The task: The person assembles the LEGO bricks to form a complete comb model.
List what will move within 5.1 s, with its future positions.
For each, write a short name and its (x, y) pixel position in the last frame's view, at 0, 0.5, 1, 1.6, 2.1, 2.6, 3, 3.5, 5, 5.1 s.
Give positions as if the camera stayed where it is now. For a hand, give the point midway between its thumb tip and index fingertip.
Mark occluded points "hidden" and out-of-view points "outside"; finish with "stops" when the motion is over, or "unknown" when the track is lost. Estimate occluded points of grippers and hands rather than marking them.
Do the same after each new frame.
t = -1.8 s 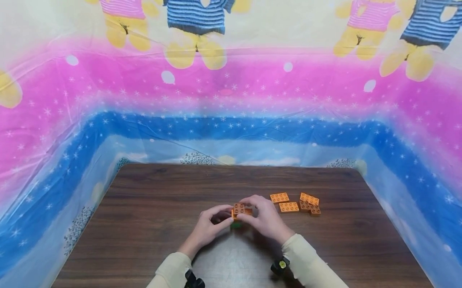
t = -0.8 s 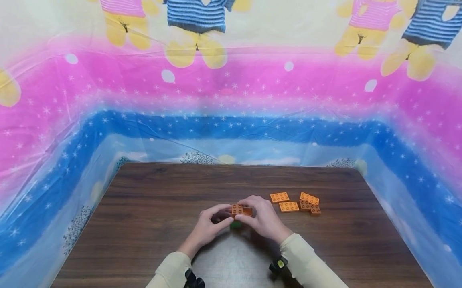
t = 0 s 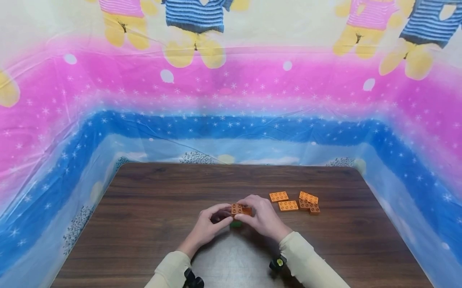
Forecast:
right hand: (231, 207) (230, 207) (232, 206) (231, 207) (232, 207) (239, 204) (249, 203) (259, 203) (276, 204) (276, 205)

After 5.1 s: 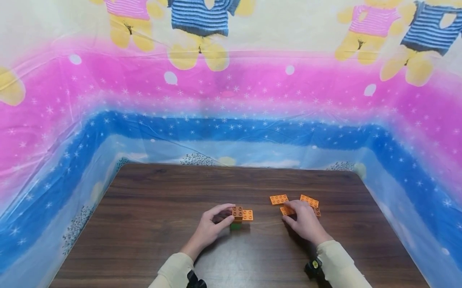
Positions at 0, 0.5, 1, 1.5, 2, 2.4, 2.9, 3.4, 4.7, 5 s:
orange 2x4 LEGO plate: (289, 210) (289, 211) (289, 211) (287, 212) (285, 212) (284, 212) (281, 211) (278, 210) (264, 205) (259, 205)
right hand: (276, 208) (276, 209) (279, 208) (276, 210) (275, 210) (274, 210) (272, 207) (268, 206) (254, 201) (249, 202)

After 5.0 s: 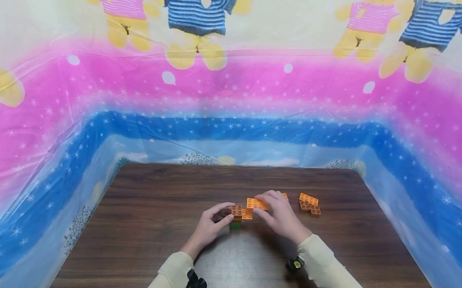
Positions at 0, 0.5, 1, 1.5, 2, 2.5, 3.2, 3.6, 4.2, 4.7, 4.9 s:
orange 2x4 LEGO plate: (258, 204) (249, 207) (245, 208) stops
right hand: (248, 201) (241, 203) (236, 205) stops

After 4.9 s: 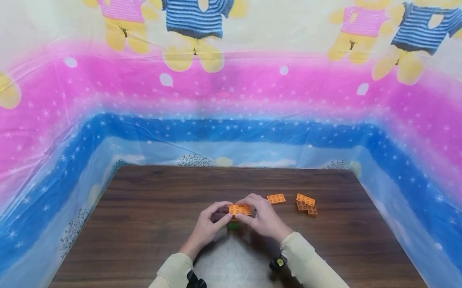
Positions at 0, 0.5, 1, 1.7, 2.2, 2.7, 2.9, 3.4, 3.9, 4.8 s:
right hand: (231, 207) (232, 207) (240, 206) (255, 206) (266, 204) (277, 203) (280, 203) (287, 203) (290, 203) (286, 205)

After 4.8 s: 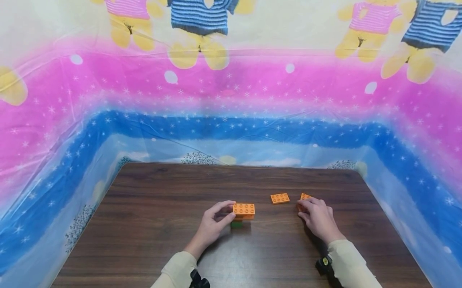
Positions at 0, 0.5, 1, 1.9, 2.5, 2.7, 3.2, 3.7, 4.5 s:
small brown square LEGO brick: (302, 207) (297, 206) (287, 209) (274, 203) (265, 199) (260, 200) (252, 201) (247, 202) (241, 204)
right hand: (290, 205) (286, 204) (276, 205) (265, 200) (256, 197) (252, 198) (245, 198) (240, 200) (234, 202)

